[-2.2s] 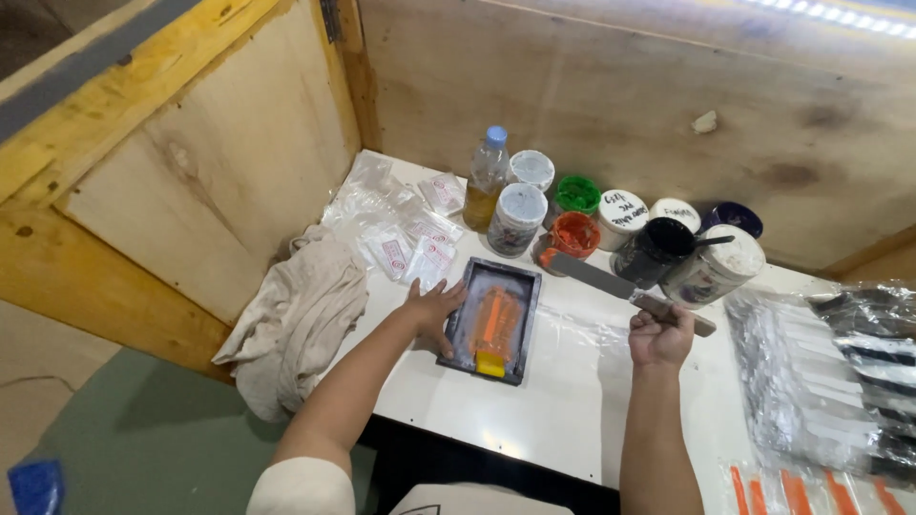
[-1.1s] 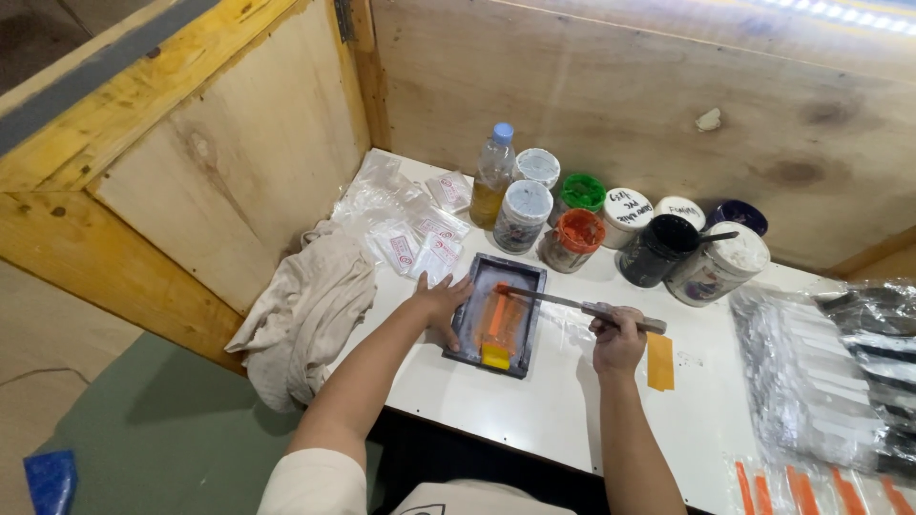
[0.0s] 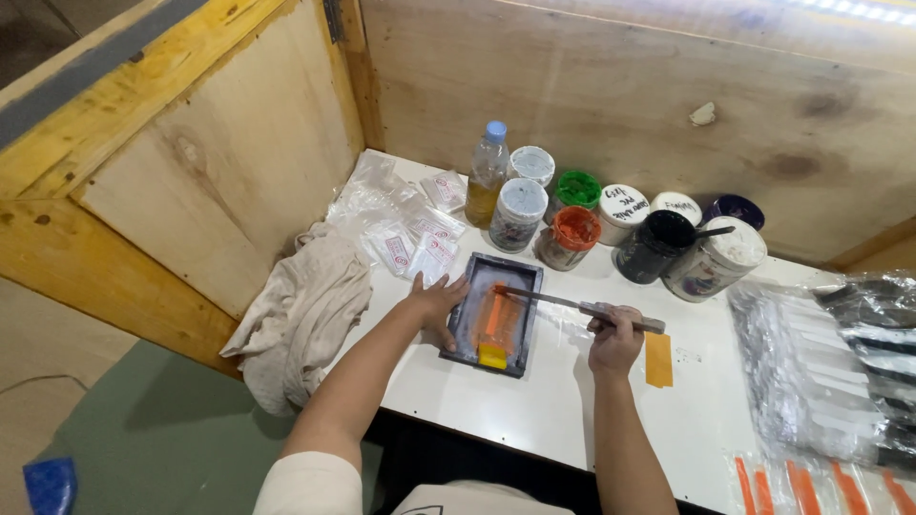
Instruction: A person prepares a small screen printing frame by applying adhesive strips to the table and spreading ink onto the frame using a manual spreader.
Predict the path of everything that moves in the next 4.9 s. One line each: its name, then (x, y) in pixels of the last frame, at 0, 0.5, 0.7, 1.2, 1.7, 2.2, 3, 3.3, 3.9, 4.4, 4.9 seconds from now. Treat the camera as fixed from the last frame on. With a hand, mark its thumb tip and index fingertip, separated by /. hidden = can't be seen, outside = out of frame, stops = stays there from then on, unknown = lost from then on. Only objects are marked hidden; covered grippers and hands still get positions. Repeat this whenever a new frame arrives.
right hand: (615, 312)/(619, 314) (618, 314)/(622, 316) (620, 314)/(625, 318) (623, 317)/(628, 319) (622, 315)/(627, 318) (627, 318)/(629, 321) (628, 318)/(625, 324) (631, 319)/(624, 323) (623, 311)/(618, 314) (622, 316)/(616, 319) (649, 313)/(619, 312)

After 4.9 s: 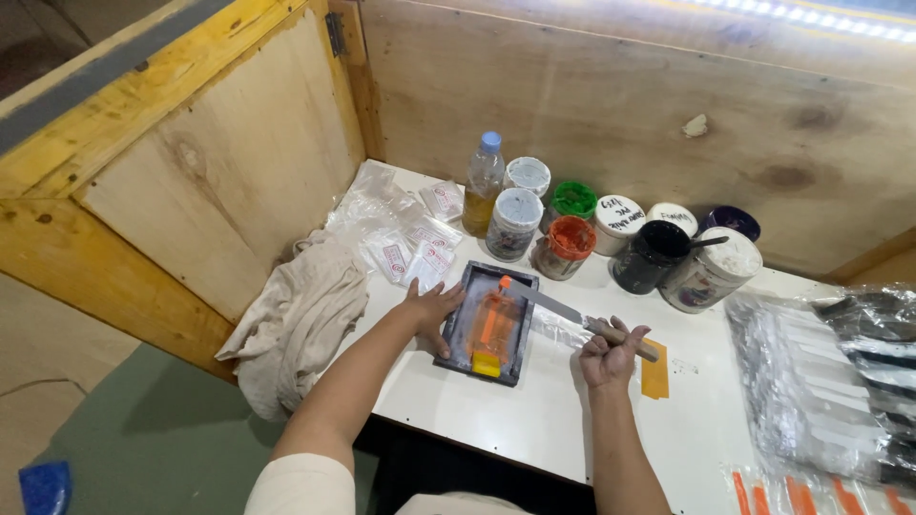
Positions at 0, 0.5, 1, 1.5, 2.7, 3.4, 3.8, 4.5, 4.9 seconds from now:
long metal spatula with wooden handle: (578, 318) (576, 319) (576, 319) (587, 318) (617, 246) (609, 260) stops
small yellow squeegee: (485, 365) (485, 365) (485, 365) (485, 365) (485, 365) (485, 365) (485, 365) (485, 361) (493, 346)
right hand: (645, 323)/(615, 321) (644, 323)/(610, 328) (646, 325)/(611, 331) (659, 329)/(622, 324) (633, 223)/(627, 236) (597, 265)/(645, 245) (588, 289)/(608, 279) (487, 386)/(487, 365) (498, 344)/(501, 338)

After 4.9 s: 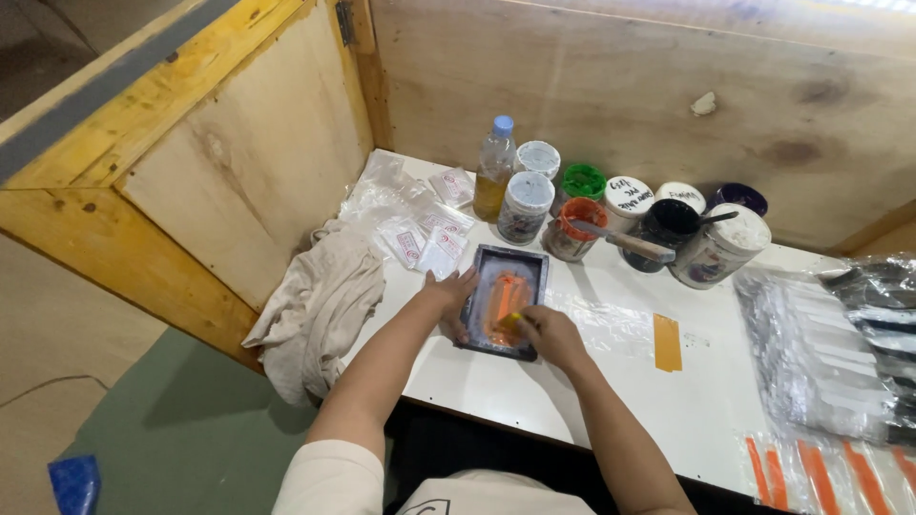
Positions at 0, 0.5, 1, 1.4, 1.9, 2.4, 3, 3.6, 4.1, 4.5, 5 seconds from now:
small dark screen printing frame: (502, 302) (502, 302) (502, 302) (507, 302) (474, 287) (471, 299) (500, 306) stops
small yellow squeegee: (511, 323) (613, 288) (610, 294) stops
left hand: (468, 348)/(480, 277) (472, 348)/(479, 275) (472, 347)/(482, 274) (488, 295)/(471, 268) (445, 284)/(436, 270) (441, 294)/(431, 276) (470, 299)/(462, 281) stops
right hand: (516, 322)/(518, 317) (622, 290)/(620, 292) (623, 294)/(622, 298) stops

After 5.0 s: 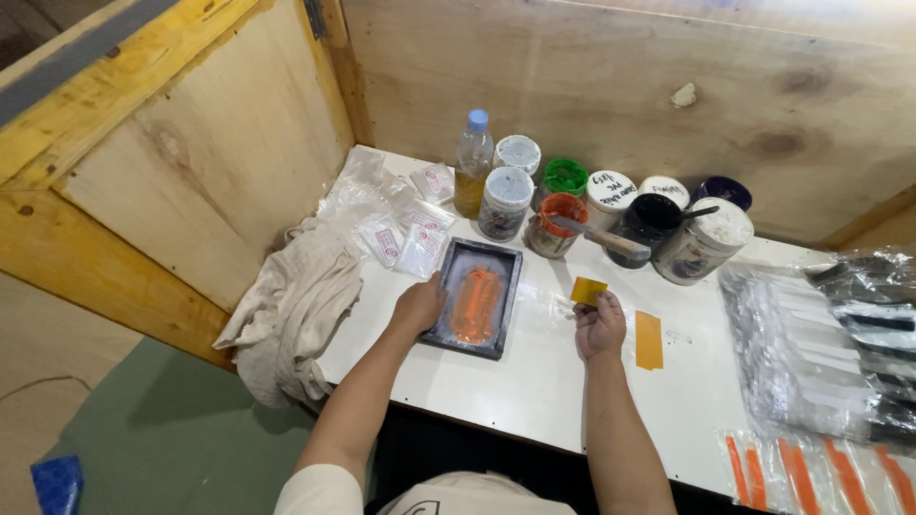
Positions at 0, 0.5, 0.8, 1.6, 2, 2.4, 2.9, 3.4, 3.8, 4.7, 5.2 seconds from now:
small yellow squeegee: (588, 292) (588, 293) (588, 292) (589, 293) (577, 287) (553, 277) (499, 265) (491, 265) (487, 268) (480, 299) (483, 297)
left hand: (443, 293)/(435, 276) (443, 293)/(436, 277) (444, 294)/(436, 277) (446, 296)/(438, 279) (453, 299)/(435, 268) (448, 337)/(452, 268) (441, 340)/(453, 267) (429, 331)/(454, 269) (424, 314)/(450, 266) stops
right hand: (602, 292)/(601, 295) (602, 293)/(601, 294) (602, 292)/(600, 294) (601, 293)/(600, 295) (589, 285)/(588, 286) (567, 274)/(562, 275) (502, 265)/(503, 256) (496, 268)/(496, 262) (492, 268)/(495, 268) (487, 308)/(490, 310) (492, 300)/(492, 301)

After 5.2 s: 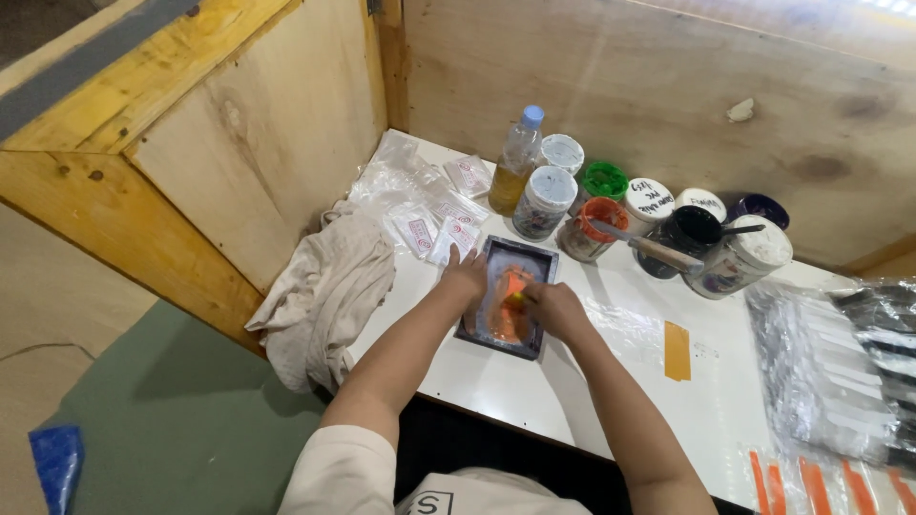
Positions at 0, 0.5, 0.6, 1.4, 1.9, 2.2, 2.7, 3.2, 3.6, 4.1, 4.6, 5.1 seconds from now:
small yellow squeegee: (517, 299) (514, 270) (511, 271) (523, 271) (516, 267) (515, 264) (507, 275) (510, 308) (524, 272) (523, 263) stops
right hand: (526, 303)/(525, 303) (524, 276)/(525, 275) (523, 278)/(526, 281) (533, 270)/(530, 264) (527, 272)/(521, 265) (524, 264)/(521, 263) (511, 281)/(512, 280) (512, 313)/(510, 305) (531, 270)/(527, 258) (532, 259)/(527, 249) (524, 257)/(516, 249) (523, 257)/(518, 251)

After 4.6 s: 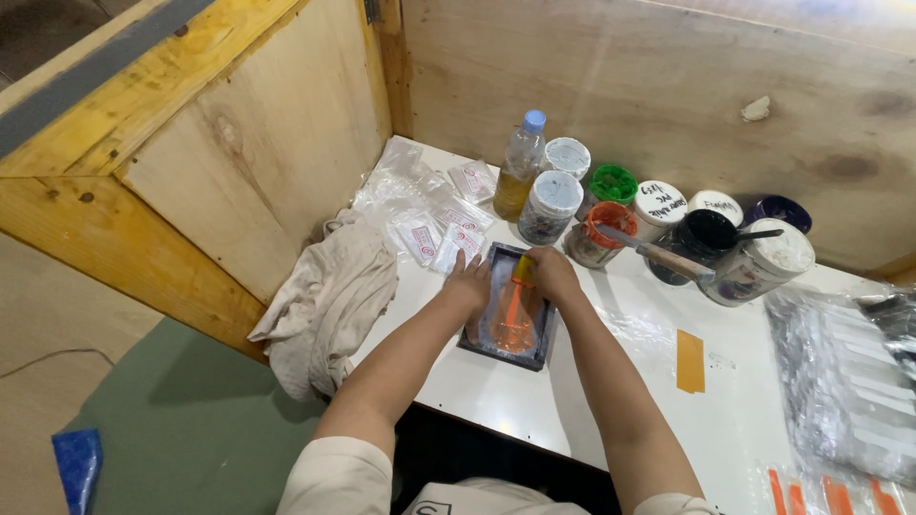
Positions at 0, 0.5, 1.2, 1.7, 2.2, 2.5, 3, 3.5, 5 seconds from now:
small yellow squeegee: (524, 267) (525, 269) (517, 287) (509, 311) (520, 300) (532, 272) (523, 278) (515, 331) (519, 326)
right hand: (531, 264)/(523, 255) (530, 264)/(526, 258) (519, 280)/(515, 273) (512, 307)/(509, 297) (527, 292)/(526, 287) (542, 263)/(541, 260) (526, 272)/(524, 271) (515, 341)/(518, 324) (527, 334)/(525, 326)

